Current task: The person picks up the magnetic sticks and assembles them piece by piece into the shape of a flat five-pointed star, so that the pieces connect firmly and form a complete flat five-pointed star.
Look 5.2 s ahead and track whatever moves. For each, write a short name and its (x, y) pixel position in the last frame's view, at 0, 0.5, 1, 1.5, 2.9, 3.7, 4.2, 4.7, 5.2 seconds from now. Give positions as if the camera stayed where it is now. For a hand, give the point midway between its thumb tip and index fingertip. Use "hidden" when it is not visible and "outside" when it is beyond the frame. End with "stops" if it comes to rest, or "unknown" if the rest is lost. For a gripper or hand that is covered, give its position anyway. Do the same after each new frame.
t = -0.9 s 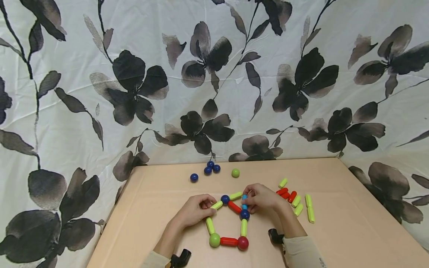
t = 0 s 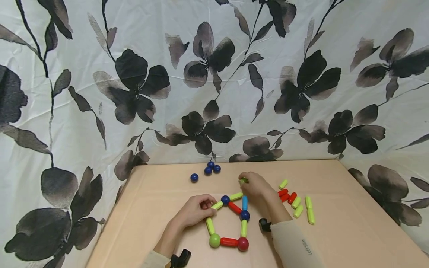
light blue magnetic stick: (245, 203) (245, 203) (245, 203) (246, 202) (216, 205) stops
green magnetic ball: (244, 180) (244, 191) (246, 192) (246, 193) (202, 204) stops
red magnetic stick: (283, 192) (283, 192) (283, 192) (283, 192) hidden (281, 192) (280, 193) (274, 177) (239, 188)
left hand: (215, 210) (215, 209) (215, 210) (225, 201) (209, 204) stops
right hand: (239, 183) (240, 193) (242, 192) (236, 234) (259, 189) (276, 196) (278, 198) (270, 179) (238, 185)

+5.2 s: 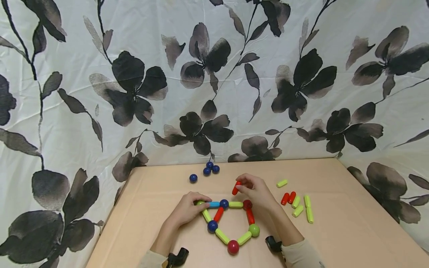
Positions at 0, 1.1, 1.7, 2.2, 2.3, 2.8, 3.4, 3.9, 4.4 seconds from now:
red magnetic stick: (237, 188) (228, 194) stops
red magnetic stick: (285, 199) (285, 199) (285, 199) (285, 199) (285, 199) (285, 198) (281, 194) (271, 176) (252, 182)
right hand: (236, 185) (229, 191) (236, 185) (263, 180) (266, 179) (281, 195) (280, 198) (268, 179) (248, 181)

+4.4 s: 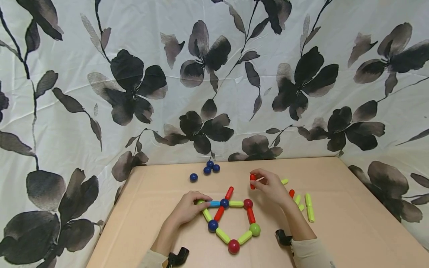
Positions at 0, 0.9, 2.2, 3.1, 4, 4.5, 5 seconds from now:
light blue magnetic stick: (214, 204) (214, 204) (214, 204) (214, 204) (214, 204) (214, 204) (210, 225)
green magnetic ball: (201, 203) (201, 203) (201, 204) (201, 203) (201, 203) (200, 204) (202, 237)
red magnetic stick: (229, 193) (229, 193) (229, 193) (229, 193) (229, 193) (228, 194) (212, 203)
red magnetic stick: (253, 182) (241, 194) (240, 194) (240, 194) (240, 194) (239, 194) (220, 195)
dark blue magnetic ball: (216, 168) (216, 168) (215, 169) (233, 183) (234, 186) (233, 186) (208, 193)
left hand: (210, 203) (210, 203) (210, 203) (210, 203) (210, 204) (209, 205) (207, 225)
right hand: (249, 180) (236, 192) (214, 171) (229, 186) (250, 218) (245, 220) (240, 206)

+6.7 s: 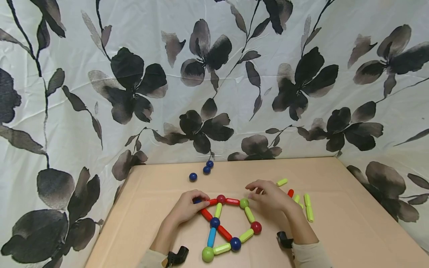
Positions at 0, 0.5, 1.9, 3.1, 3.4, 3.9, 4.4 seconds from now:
red magnetic stick: (290, 194) (290, 194) (284, 175) (239, 190) stops
right hand: (247, 194) (273, 183) (281, 174) (236, 190) (236, 190) (236, 190) (247, 179)

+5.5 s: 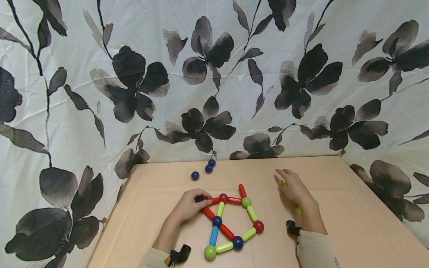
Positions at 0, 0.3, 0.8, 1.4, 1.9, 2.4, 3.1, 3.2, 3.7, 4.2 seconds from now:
lime green magnetic stick: (283, 182) (282, 183) (280, 183) (261, 173) (237, 180) (230, 189) stops
right hand: (277, 179) (278, 185) (277, 185) (259, 170) (237, 178) (230, 186) (231, 191) stops

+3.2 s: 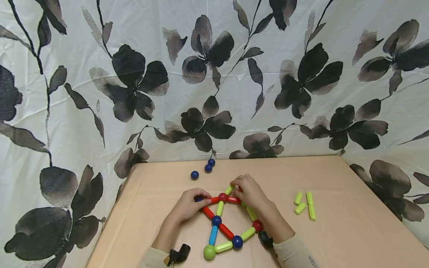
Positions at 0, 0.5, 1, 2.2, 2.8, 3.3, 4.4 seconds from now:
dark blue magnetic ball: (208, 168) (208, 168) (208, 168) (208, 168) (220, 172) (234, 178) (234, 181)
right hand: (230, 191) (231, 190) (231, 189) (206, 169) (216, 176) (229, 182) (248, 214)

